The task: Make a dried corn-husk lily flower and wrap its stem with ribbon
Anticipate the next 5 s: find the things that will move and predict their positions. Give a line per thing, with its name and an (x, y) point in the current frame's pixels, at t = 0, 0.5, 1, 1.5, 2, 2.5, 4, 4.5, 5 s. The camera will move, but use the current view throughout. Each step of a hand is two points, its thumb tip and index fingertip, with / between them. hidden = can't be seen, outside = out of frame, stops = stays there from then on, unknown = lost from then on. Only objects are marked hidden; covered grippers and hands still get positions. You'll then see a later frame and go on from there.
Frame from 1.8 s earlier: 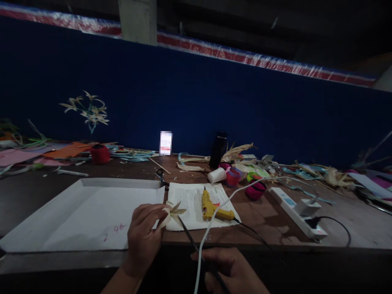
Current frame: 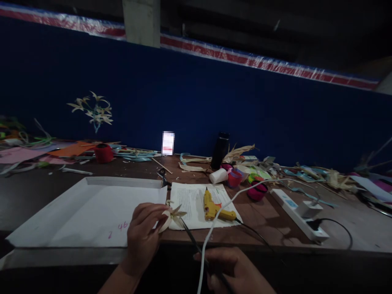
corn-husk lily flower: (173, 214) (174, 216) (174, 216) (175, 217) (177, 220) (176, 219) (167, 208) (163, 205) (163, 205)
black-handled scissors: (197, 247) (196, 248) (196, 248) (196, 249) (196, 249) (196, 249) (199, 235) (199, 230) (187, 208)
left hand: (167, 215)/(170, 214) (168, 217)/(172, 215) (167, 217)/(171, 216) (167, 219)/(172, 215) (168, 221)/(173, 217) (168, 222)/(174, 218) (161, 210)/(162, 210) (160, 208)/(159, 207) (166, 206)/(163, 207)
right hand: (208, 286)/(196, 260) (208, 286)/(196, 261) (209, 284)/(194, 264) (206, 286)/(195, 266) (206, 287)/(195, 267) (209, 289)/(195, 267) (206, 259)/(212, 257) (205, 250)/(210, 253) (190, 217)/(192, 214)

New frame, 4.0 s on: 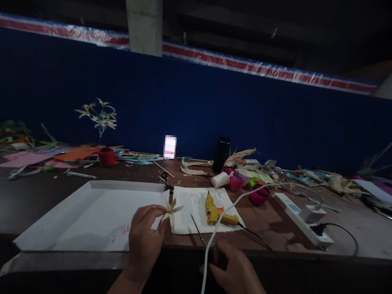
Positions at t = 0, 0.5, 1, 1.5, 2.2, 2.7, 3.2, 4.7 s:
corn-husk lily flower: (170, 212) (166, 209) (166, 209) (173, 216) (178, 220) (176, 222) stops
black-handled scissors: (202, 239) (202, 234) (190, 212) (187, 216) stops
left hand: (164, 214)/(166, 214) (163, 212)/(162, 211) (169, 210)/(166, 211) (171, 218)/(171, 220) (174, 220)/(174, 219) (171, 223)/(173, 224) stops
right hand: (210, 265)/(215, 262) (208, 255)/(213, 258) (193, 222)/(195, 219) (189, 194)/(189, 192) (182, 208)/(181, 202) (179, 210)/(178, 206) (182, 212)/(179, 206) (181, 208)/(181, 205)

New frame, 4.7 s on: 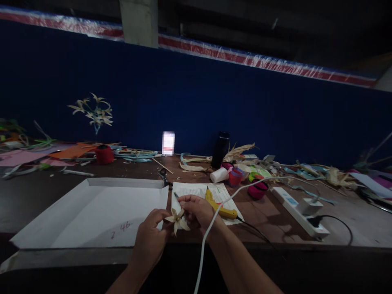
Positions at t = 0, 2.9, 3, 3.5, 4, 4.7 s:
corn-husk lily flower: (176, 220) (179, 209) (181, 210) (189, 217) (192, 219) (195, 221)
left hand: (173, 219)/(173, 220) (185, 212)/(172, 207) (187, 214)/(174, 207) (185, 224)/(179, 214) (185, 227)/(180, 218) (189, 233)/(190, 229)

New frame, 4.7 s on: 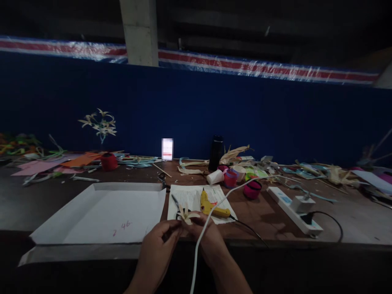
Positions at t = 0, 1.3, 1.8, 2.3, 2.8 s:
corn-husk lily flower: (186, 216) (183, 220) (180, 219) (175, 213) (164, 206)
left hand: (180, 227)/(182, 225) (178, 232)/(180, 232) (178, 228)/(180, 229) (174, 223)/(175, 222) (171, 217)/(171, 215)
right hand: (184, 223)/(184, 221) (181, 224)/(180, 228) (180, 225)/(180, 225) (180, 223)/(181, 212) (181, 223)/(178, 221)

